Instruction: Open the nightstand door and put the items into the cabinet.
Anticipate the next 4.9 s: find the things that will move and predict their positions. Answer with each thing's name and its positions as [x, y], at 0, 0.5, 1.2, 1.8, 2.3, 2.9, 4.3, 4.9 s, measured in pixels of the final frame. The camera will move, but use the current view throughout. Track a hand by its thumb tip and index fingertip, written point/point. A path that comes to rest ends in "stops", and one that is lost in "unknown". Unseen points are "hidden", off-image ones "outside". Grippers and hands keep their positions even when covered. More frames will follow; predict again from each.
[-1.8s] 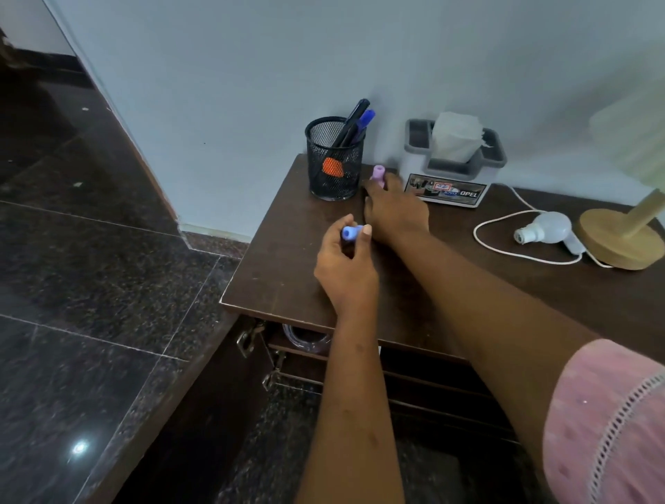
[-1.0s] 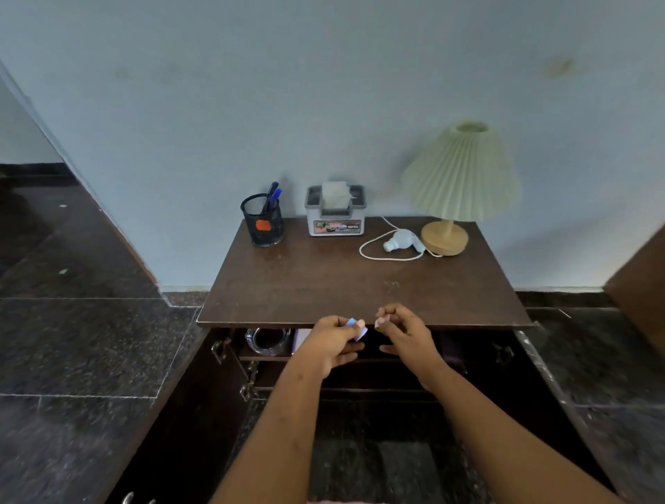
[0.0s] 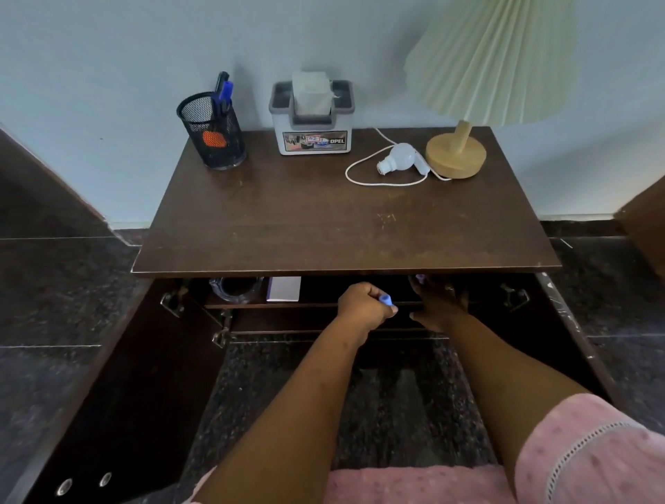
small bottle with blue cap: [386, 300] [378, 305] [398, 289] [398, 280] [410, 279] [407, 278] [405, 282] [390, 278]
left hand: [391, 310]/[387, 301] [383, 313]/[380, 306] [383, 313]/[373, 295] [377, 314]/[370, 300] [380, 317]/[375, 305] [385, 317]/[379, 307] [334, 303]/[339, 299] [341, 311]/[345, 307]
right hand: [409, 313]/[410, 271] [394, 296]/[385, 291] [403, 287]/[397, 289] [405, 296]/[397, 284] [413, 302]/[402, 285] [417, 303]/[404, 294] [408, 306]/[401, 274] [393, 308]/[381, 270]

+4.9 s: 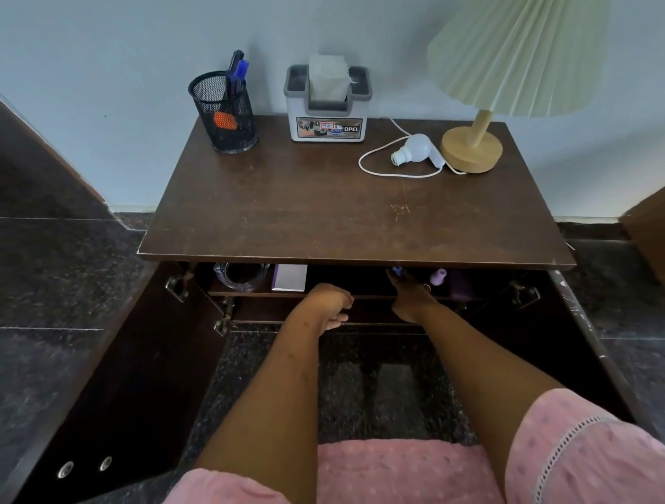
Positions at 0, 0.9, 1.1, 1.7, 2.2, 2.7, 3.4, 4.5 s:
white light bulb: [414, 150] [414, 150] [414, 150] [414, 150] [420, 145] [367, 230] [359, 300] [428, 275]
left hand: [350, 302]/[353, 298] [367, 305]/[366, 304] [385, 292]/[390, 299] [360, 211]/[361, 198] [355, 214]/[359, 203] [343, 210]/[354, 211] [356, 277]/[359, 289] [395, 290]/[392, 279]
right hand: [400, 302]/[389, 264] [419, 307]/[393, 269] [395, 295]/[383, 298] [402, 197]/[417, 170] [394, 158]/[411, 153] [364, 263]/[361, 252] [355, 326]/[354, 273] [421, 292]/[437, 276]

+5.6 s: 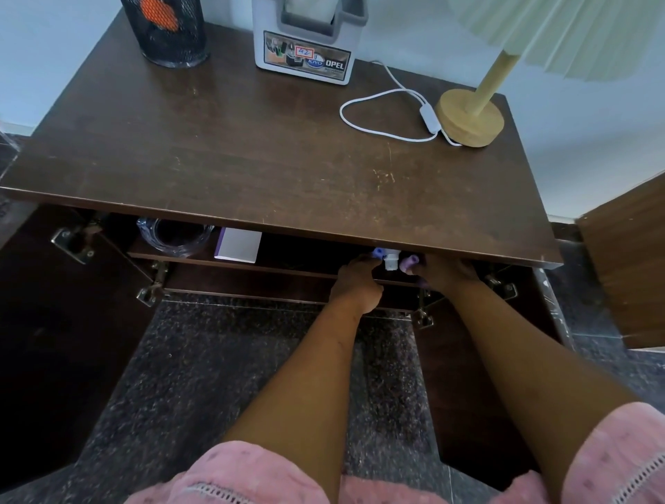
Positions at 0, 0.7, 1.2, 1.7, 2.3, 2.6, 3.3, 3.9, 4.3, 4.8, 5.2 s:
brown right cabinet door: [488, 400] [488, 400] [488, 400] [488, 400] [488, 400] [488, 400] [488, 400] [531, 397] [490, 360] [479, 344] [462, 335]
left hand: [378, 283]/[377, 254] [382, 285]/[379, 253] [385, 302]/[379, 280] [288, 162]/[299, 164] [165, 102]/[172, 95] [236, 133]/[240, 128] [276, 235]/[268, 216] [397, 445]/[381, 409] [408, 446]/[395, 407] [420, 437]/[412, 424] [357, 356]/[359, 347]
right hand: [406, 267]/[406, 266] [405, 257]/[407, 266] [405, 277]/[407, 255] [308, 214]/[295, 196] [220, 130]/[211, 82] [263, 158]/[275, 110] [370, 249]/[393, 205] [574, 454]/[590, 410] [461, 418]/[489, 382] [404, 399]/[430, 383] [375, 325]/[373, 374]

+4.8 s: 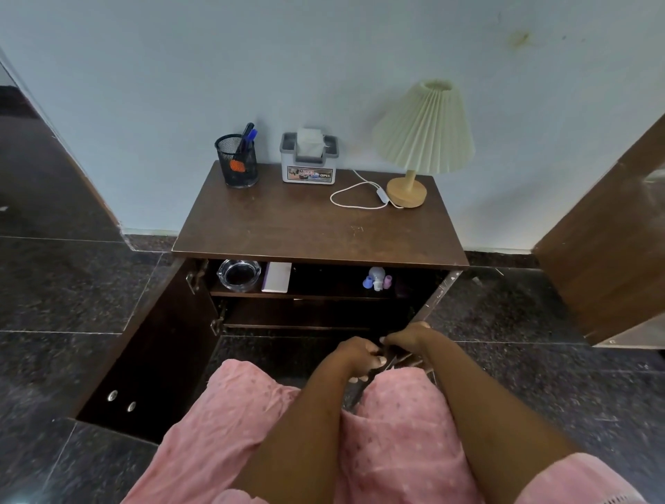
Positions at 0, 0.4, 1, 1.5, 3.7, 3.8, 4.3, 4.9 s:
brown right cabinet door: [424, 317] [413, 311] [404, 302] [395, 298] stops
brown left cabinet door: [152, 350] [152, 350] [152, 350] [152, 350] [242, 315] [245, 315] [255, 297] [255, 294]
left hand: [385, 359]/[384, 360] [347, 320]/[349, 320] [335, 298]/[322, 275] [340, 297]/[330, 274] [267, 287]/[268, 297] [263, 285]/[269, 296] [248, 258]/[267, 278] [255, 241]/[269, 264]
right hand: [377, 345]/[397, 343] [358, 307]/[360, 337] [337, 279]/[332, 296] [332, 290]/[342, 285] unknown

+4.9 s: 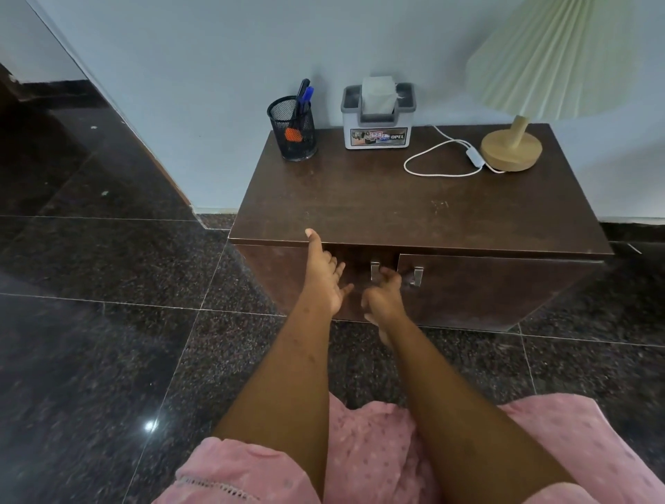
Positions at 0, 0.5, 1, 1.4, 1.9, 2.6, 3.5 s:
brown right cabinet door: [486, 292] [486, 292] [472, 290] [472, 290] [472, 290] hidden hidden
black mesh pen holder with pens: [293, 129] [293, 129] [293, 129] [293, 129] [293, 129] [293, 129] [310, 114]
left hand: [313, 228]/[331, 251] [356, 225]/[360, 249] [374, 234]/[370, 232] [380, 173]/[369, 160] [359, 93]/[348, 105] [265, 101]/[274, 119] [282, 70]/[310, 89]
right hand: [365, 302]/[378, 270] [385, 292]/[428, 262] [401, 264]/[423, 229] [428, 182]/[423, 147] [403, 136]/[414, 99] [308, 108]/[332, 87] [311, 116]/[310, 97]

